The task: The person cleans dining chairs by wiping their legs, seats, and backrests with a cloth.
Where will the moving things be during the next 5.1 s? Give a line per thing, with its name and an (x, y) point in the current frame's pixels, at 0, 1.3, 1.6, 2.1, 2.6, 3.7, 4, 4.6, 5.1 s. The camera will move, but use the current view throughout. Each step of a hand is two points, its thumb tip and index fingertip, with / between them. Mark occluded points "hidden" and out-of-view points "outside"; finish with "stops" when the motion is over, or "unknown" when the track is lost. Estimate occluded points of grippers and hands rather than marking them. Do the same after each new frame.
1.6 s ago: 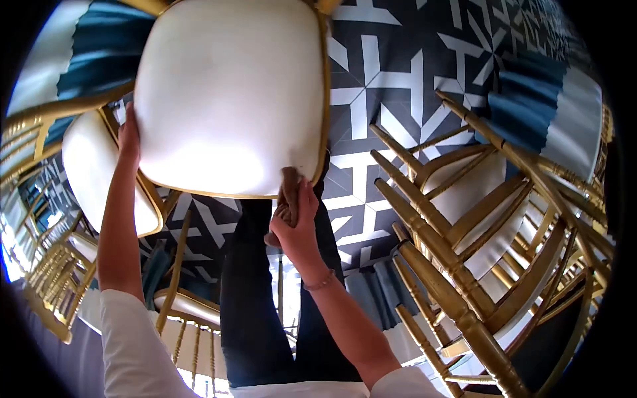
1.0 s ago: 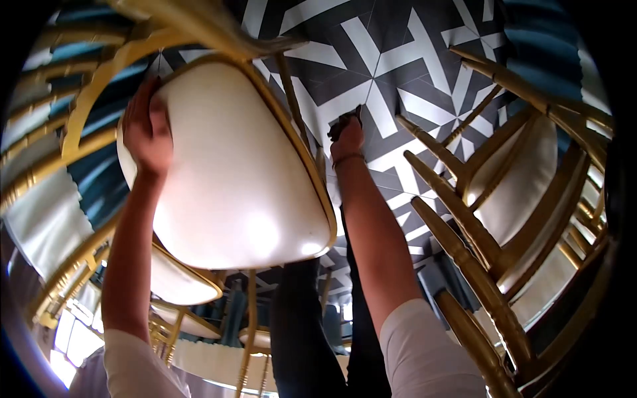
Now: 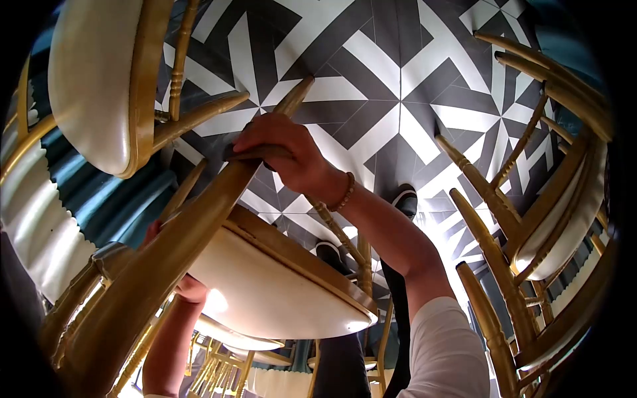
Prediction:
brown and blue cleaning cloth: (254, 152) hidden (316, 129) (324, 223) (280, 156) (309, 207) (326, 222) (303, 207) (284, 178)
gold chair with white seat: (264, 274) (247, 296) (257, 282) (261, 285) stops
left hand: (195, 246)/(164, 233) (176, 253)/(158, 224) (171, 254)/(154, 222) (170, 256)/(156, 224) (174, 250)/(155, 224) (166, 255)/(155, 220) (166, 253)/(152, 220) (173, 253)/(155, 223) (166, 258)/(154, 222)
right hand: (270, 142)/(249, 139) (187, 239)/(160, 220) (321, 133)/(293, 108) (331, 227)/(318, 207) (288, 162)/(275, 137) (303, 207)/(309, 199) (322, 235)/(325, 235) (299, 197)/(299, 193) (282, 173)/(289, 153)

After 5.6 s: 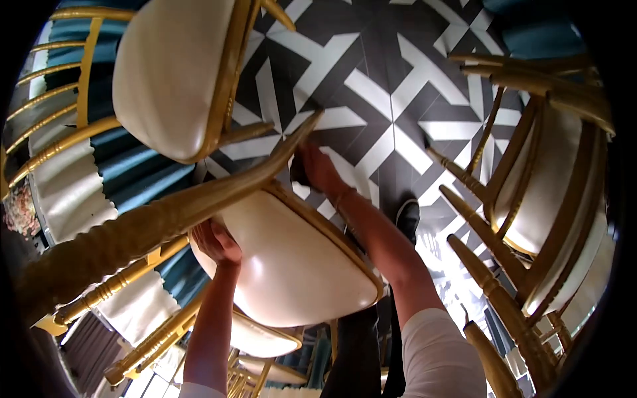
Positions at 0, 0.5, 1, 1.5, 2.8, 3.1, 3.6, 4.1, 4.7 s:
brown and blue cleaning cloth: (299, 169) (387, 233) (368, 219) (368, 229) (367, 200) (374, 247) (388, 363) outside hidden
gold chair with white seat: (279, 254) (238, 341) (277, 334) (289, 294) (303, 250) (288, 291) (238, 357) outside outside
left hand: (216, 220)/(204, 202) (217, 219)/(203, 202) (216, 223)/(205, 205) (218, 222)/(207, 202) (216, 219)/(207, 201) (217, 220)/(206, 201) (224, 232)/(204, 215) (294, 379)/(297, 380) (332, 396)/(336, 396)
right hand: (301, 146)/(305, 145) (393, 217)/(393, 212) (365, 206)/(366, 204) (374, 228)/(372, 222) (375, 200)/(372, 193) (376, 245)/(374, 238) (407, 346)/(394, 349) outside unknown

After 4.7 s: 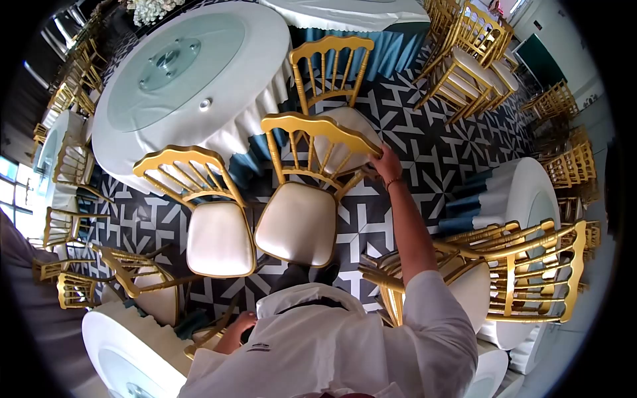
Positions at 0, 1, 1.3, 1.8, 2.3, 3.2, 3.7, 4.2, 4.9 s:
brown and blue cleaning cloth: (371, 174) (403, 192) (396, 190) (394, 205) (490, 199) outside outside (395, 11) (388, 39)
gold chair with white seat: (299, 211) (301, 206) (303, 213) (299, 229) (299, 241) (334, 130) (335, 106) (345, 112) (336, 118)
left hand: (255, 312)/(255, 315) (258, 273)/(256, 277) (266, 248)/(267, 255) (260, 261)/(266, 254) (274, 282)/(282, 269) (328, 221)/(336, 212) (343, 200)/(349, 193) (349, 183)/(353, 176) (339, 186)/(340, 193)
right hand: (373, 153)/(382, 143) (385, 175)/(391, 169) (384, 173)/(387, 168) (382, 187)/(382, 178) (464, 167)/(449, 137) outside outside (380, 11)/(375, 9) (382, 29)/(384, 25)

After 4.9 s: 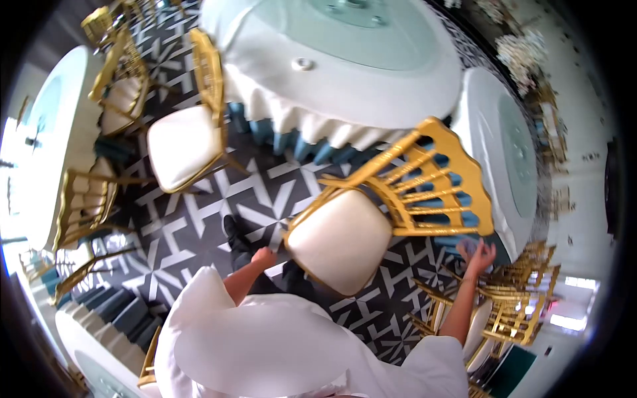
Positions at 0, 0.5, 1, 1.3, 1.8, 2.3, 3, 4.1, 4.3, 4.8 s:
brown and blue cleaning cloth: (468, 249) (261, 233) (197, 174) (193, 168) (197, 106) (188, 103) (221, 127) (171, 155) (207, 132) (193, 174)
left hand: (276, 251)/(271, 254) (160, 219)/(163, 223) (157, 224)/(158, 228) (145, 172)/(146, 176) (150, 147)/(154, 154) (150, 147)/(153, 154) (151, 145)/(153, 154) (151, 146)/(153, 154) (151, 147)/(153, 154) (153, 151)/(156, 157)
right hand: (478, 239)/(484, 237) (277, 219)/(265, 219) (198, 164)/(199, 165) (190, 158)/(194, 161) (197, 112)/(196, 103) (186, 107)/(185, 104) (215, 132)/(219, 131) (180, 160)/(176, 157) (202, 144)/(204, 138) (186, 181)/(189, 172)

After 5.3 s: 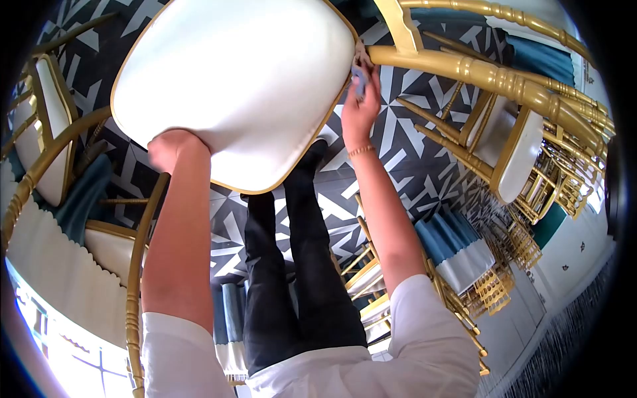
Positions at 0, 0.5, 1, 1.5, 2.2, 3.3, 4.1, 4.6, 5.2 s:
brown and blue cleaning cloth: (359, 70) (281, 189) (357, 111) (286, 183) (248, 219) hidden hidden (346, 53) (360, 61)
left hand: (162, 139)/(173, 137) (158, 137)/(170, 135) (149, 144)/(166, 143) (159, 143)/(168, 138) (155, 134)/(165, 133) (160, 137)/(161, 126) (145, 151)/(152, 141) (154, 142)/(155, 129) (155, 138)/(156, 127)
right hand: (351, 83)/(359, 65) (278, 201)/(281, 175) (364, 110)/(360, 102) (276, 179)/(284, 170) (276, 204)/(264, 195) (325, 66)/(320, 61) (339, 44)/(335, 42) (352, 46)/(346, 42) (346, 63)/(347, 56)

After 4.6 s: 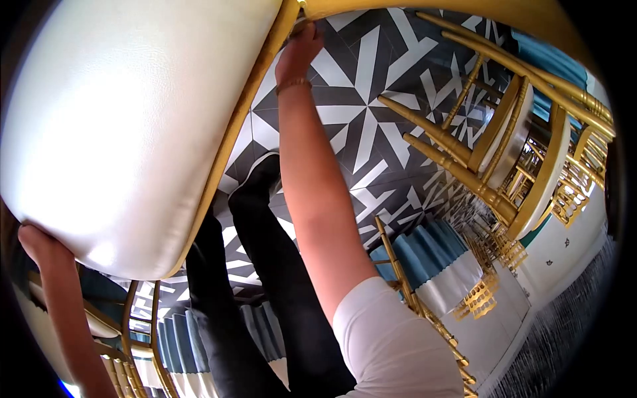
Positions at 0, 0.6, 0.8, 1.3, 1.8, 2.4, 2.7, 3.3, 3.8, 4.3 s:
brown and blue cleaning cloth: (301, 27) (319, 32) (274, 67) (261, 74) (215, 165) (192, 232) (292, 85) (255, 125) (230, 156) (185, 146)
left hand: (35, 209)/(40, 183) (34, 203)/(40, 181) (34, 202)/(40, 180) (34, 199)/(40, 178) (29, 199)/(37, 179) (26, 198)/(33, 178) (26, 206)/(32, 187) (22, 197)/(29, 176) (20, 186)/(29, 170) (19, 184)/(27, 169)
right hand: (310, 15)/(301, 10) (289, 35)/(292, 24) (209, 97)/(225, 64) (212, 101)/(222, 65) (177, 141)/(198, 107) (207, 237)/(191, 223) (297, 78)/(289, 72) (308, 1)/outside (230, 147)/(225, 145) (184, 150)/(179, 147)

